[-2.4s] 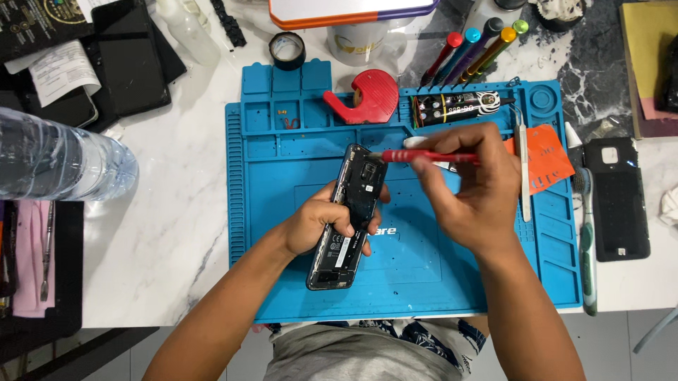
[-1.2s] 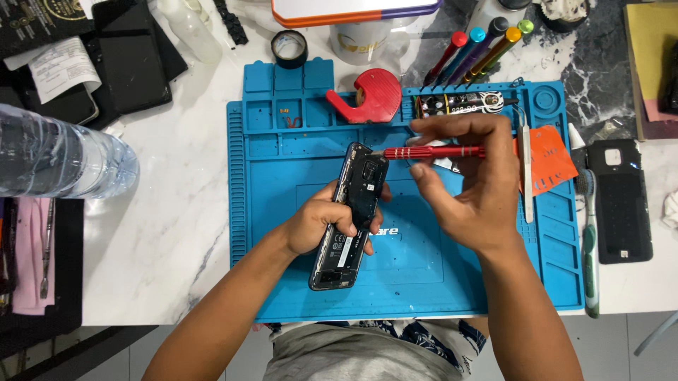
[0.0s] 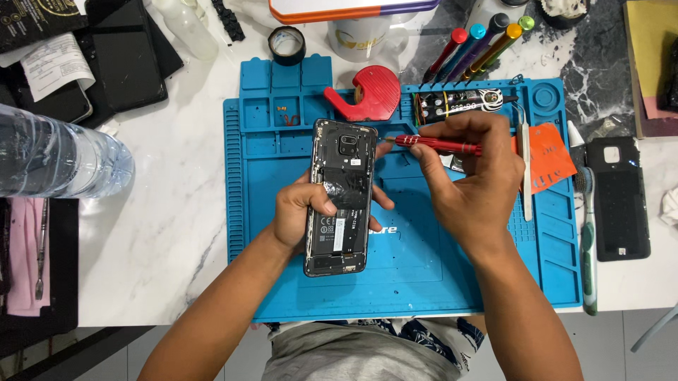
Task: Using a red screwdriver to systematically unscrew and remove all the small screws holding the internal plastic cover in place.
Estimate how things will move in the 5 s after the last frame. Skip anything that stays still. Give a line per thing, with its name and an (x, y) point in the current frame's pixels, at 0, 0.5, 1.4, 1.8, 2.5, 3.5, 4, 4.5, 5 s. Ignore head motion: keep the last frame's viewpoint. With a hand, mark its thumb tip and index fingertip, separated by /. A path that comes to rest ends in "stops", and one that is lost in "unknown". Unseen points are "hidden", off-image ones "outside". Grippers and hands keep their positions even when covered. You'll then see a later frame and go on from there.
opened black smartphone: (340, 198) (342, 196) (354, 222) (355, 221) (354, 231) stops
red precision screwdriver: (444, 145) (438, 150) (443, 159) (439, 160) (429, 166) (433, 157) (428, 153) (432, 154) (432, 158)
left hand: (331, 208)/(378, 142) (331, 206)/(381, 154) (351, 236)/(394, 159) (353, 234)/(398, 172) (357, 240)/(389, 206) (361, 238)/(392, 193) (361, 237)/(388, 198) (362, 236)/(391, 187) (364, 237)/(391, 185)
right hand: (415, 142)/(449, 127) (407, 148)/(438, 131) (422, 153)/(467, 143) (418, 156)/(466, 149) (411, 170)/(439, 158) (423, 147)/(449, 150) (413, 159)/(446, 133) (420, 166)/(451, 142) (428, 167)/(452, 156)

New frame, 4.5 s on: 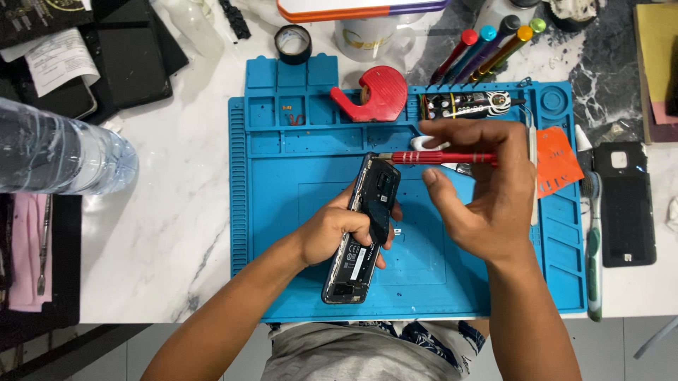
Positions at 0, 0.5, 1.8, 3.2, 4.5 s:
opened black smartphone: (361, 230) (362, 230) (340, 190) (338, 191) (360, 223)
red precision screwdriver: (441, 158) (441, 162) (447, 146) (458, 142) (437, 178)
left hand: (367, 238)/(396, 189) (369, 239)/(396, 187) (329, 190)/(382, 142) (329, 194)/(375, 144) (366, 234)/(389, 212)
right hand: (429, 169)/(461, 145) (437, 171)/(462, 160) (423, 144)/(452, 131) (444, 139)/(477, 129) (421, 168)/(444, 175)

